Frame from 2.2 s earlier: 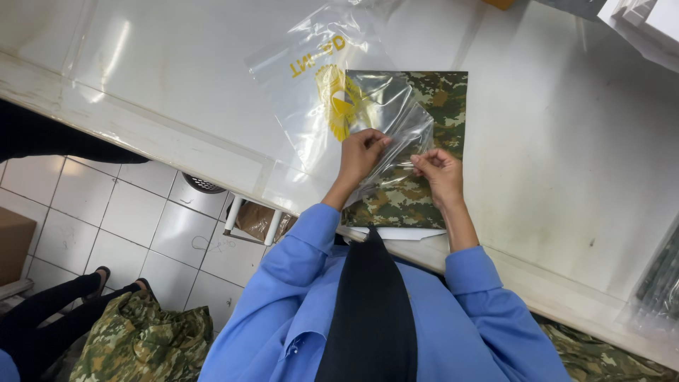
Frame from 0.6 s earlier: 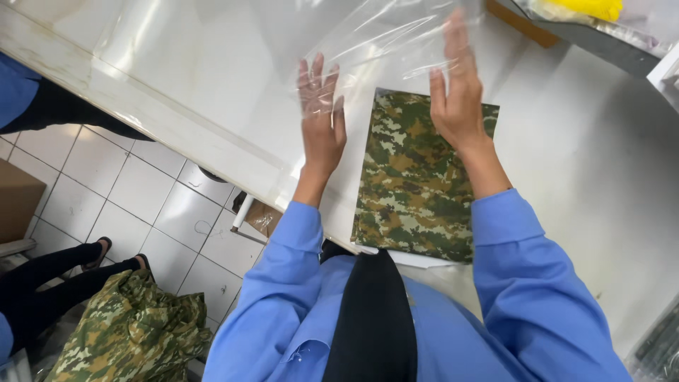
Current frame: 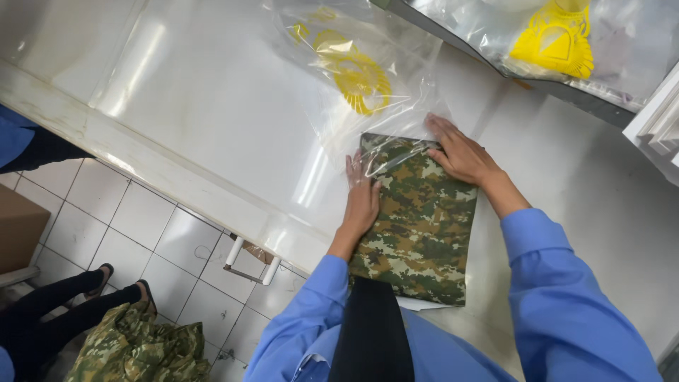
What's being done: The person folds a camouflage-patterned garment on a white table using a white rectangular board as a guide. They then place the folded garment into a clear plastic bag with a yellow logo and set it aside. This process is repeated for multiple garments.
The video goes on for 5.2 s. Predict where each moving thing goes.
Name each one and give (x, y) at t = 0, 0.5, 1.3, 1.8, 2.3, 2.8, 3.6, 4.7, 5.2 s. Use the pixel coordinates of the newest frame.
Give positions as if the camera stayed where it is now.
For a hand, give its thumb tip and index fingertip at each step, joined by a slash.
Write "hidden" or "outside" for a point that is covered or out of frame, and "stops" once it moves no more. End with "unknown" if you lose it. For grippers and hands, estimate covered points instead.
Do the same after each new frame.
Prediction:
clear plastic bag with yellow logo: (359, 83) (365, 92) (404, 107) (412, 118) (396, 211) (409, 175) (413, 189) (488, 207) (467, 211)
folded camouflage shirt: (414, 218) (414, 227) (394, 221) (394, 221) (394, 221) (416, 180) (411, 179) (490, 201) (468, 202)
left hand: (380, 187)/(373, 162) (454, 152)/(465, 139) (478, 216)/(477, 216) (342, 198)/(340, 202) (322, 309)/(318, 309) (399, 310)/(387, 302) (413, 313)/(422, 290) (401, 268)/(398, 264) (399, 299)/(404, 301)
right hand: (425, 157)/(425, 128) (477, 196)/(484, 197) (461, 216)/(476, 205) (460, 226)/(460, 223) (444, 336)/(440, 335) (450, 277)/(454, 279) (433, 276)/(448, 266) (452, 316)/(454, 307) (461, 336)/(446, 333)

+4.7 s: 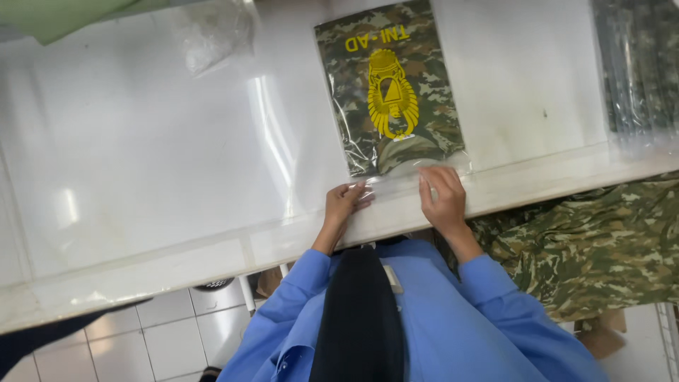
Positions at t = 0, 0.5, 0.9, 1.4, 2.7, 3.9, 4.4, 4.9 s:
clear plastic bag with yellow logo: (393, 95) (396, 110) (526, 166) outside outside outside stops
folded camouflage shirt: (390, 90) (385, 105) (496, 159) outside outside outside stops
camouflage T-shirt: hidden (618, 249) (618, 249) (618, 249) (618, 249) (560, 243) (604, 261) (589, 250)
left hand: (366, 188)/(365, 190) (384, 211)/(390, 209) (427, 197)/(414, 193) (603, 138)/(584, 132) (552, 164)/(544, 163) (491, 261)/(489, 240) (572, 365)/(588, 350) (561, 217)/(532, 215)
right hand: (423, 183)/(419, 176) (448, 194)/(440, 205) (573, 221)/(590, 206) outside outside (570, 325)/(559, 328) outside (598, 321)/(609, 324)

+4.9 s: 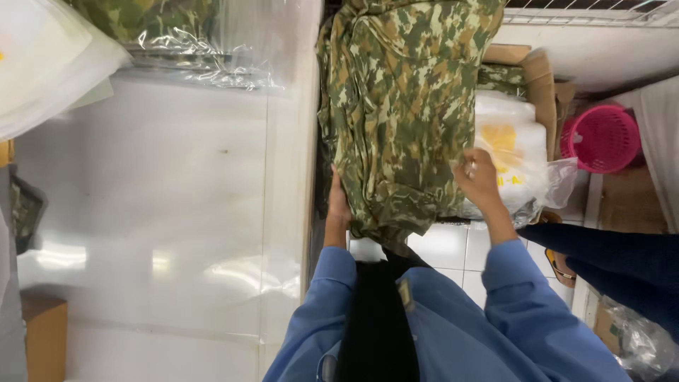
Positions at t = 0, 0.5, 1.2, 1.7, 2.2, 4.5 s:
camouflage T-shirt: (403, 111) (379, 130) (374, 115) (386, 112) (378, 114) (455, 125)
left hand: (332, 172)/(336, 175) (366, 170)/(347, 176) (367, 121)/(366, 123) (349, 133)/(342, 120) (393, 141)/(391, 136) (333, 17)/(342, 17)
right hand: (452, 176)/(463, 160) (370, 150)/(385, 141) (379, 157)/(391, 139) (404, 150)/(428, 152) (372, 161)/(410, 135) (397, 235)/(407, 178)

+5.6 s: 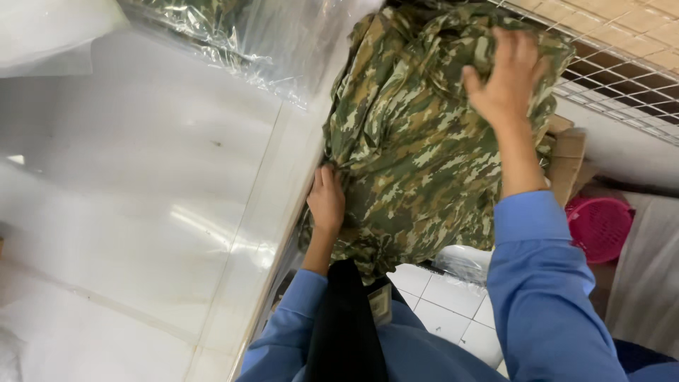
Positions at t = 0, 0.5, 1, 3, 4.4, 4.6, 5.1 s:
camouflage T-shirt: (435, 143) (445, 126) (427, 124) outside (188, 263) (180, 257) (177, 256)
left hand: (338, 176)/(333, 174) (357, 181)/(345, 175) (350, 153)/(355, 136) unknown
right hand: (461, 77)/(489, 40) (394, 88)/(396, 88) (387, 142)/(386, 131) outside (75, 162)/(73, 130) (163, 200)/(173, 173) (204, 227)/(208, 189)

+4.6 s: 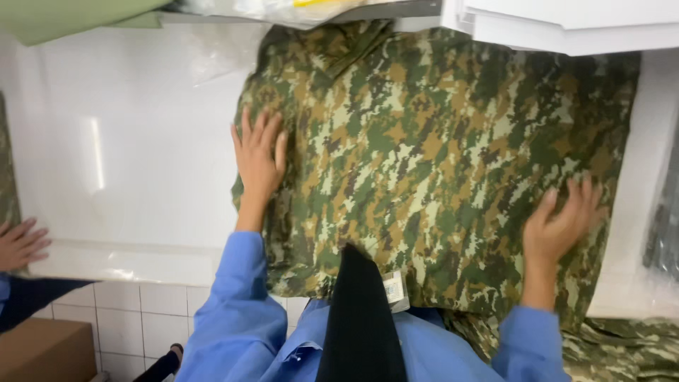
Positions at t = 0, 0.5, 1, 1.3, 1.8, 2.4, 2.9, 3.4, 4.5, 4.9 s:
camouflage T-shirt: (430, 170) (426, 164) (410, 157) (410, 157) (410, 157) (410, 157) (410, 157) (410, 157) (422, 232) (401, 164)
white rectangular board: (573, 13) outside outside outside (419, 70) (365, 163) (334, 136) (339, 140) (320, 170) (332, 137)
left hand: (278, 141)/(276, 120) (273, 180)/(256, 152) (261, 192)/(244, 168) (288, 209)/(271, 189) (375, 220)/(358, 161) (276, 202)/(280, 195) (258, 205)/(264, 203) (259, 209)/(263, 208) (272, 213)/(280, 213) (257, 204)/(240, 214)
right hand: (554, 193)/(567, 180) (529, 232)/(560, 220) outside outside (390, 171)/(395, 141) (438, 183)/(448, 173) (412, 150)/(423, 143) (416, 163)/(425, 155) (356, 318)/(345, 311) (463, 253)/(475, 225)

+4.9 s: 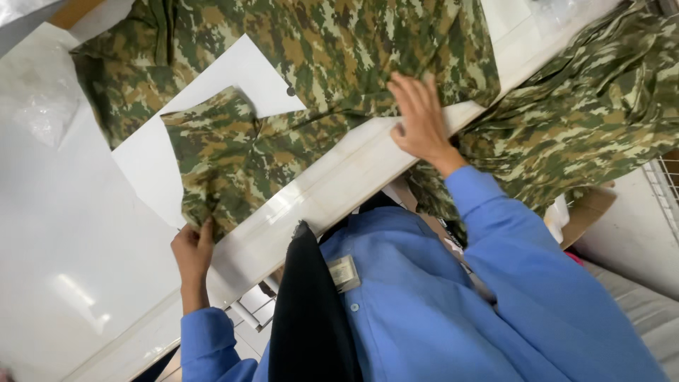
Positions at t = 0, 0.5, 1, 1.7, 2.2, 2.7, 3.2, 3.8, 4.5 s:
camouflage T-shirt: (302, 90) (313, 75) (312, 84) (320, 80) (311, 125) (291, 144) (287, 146) (288, 111) (267, 146)
left hand: (213, 218)/(206, 238) (193, 208)/(202, 224) (216, 219)/(214, 231) (159, 85)/(157, 75) (202, 248)/(211, 245) (208, 219)/(207, 224) (192, 214)/(199, 213) (197, 193)/(200, 194) (183, 211)/(174, 207)
right hand: (405, 121)/(395, 88) outside (458, 8)/(489, 2) outside (410, 26)/(424, 24) (215, 237)/(208, 226) (223, 227)/(206, 217) (161, 162)/(161, 160) (82, 113)/(83, 112)

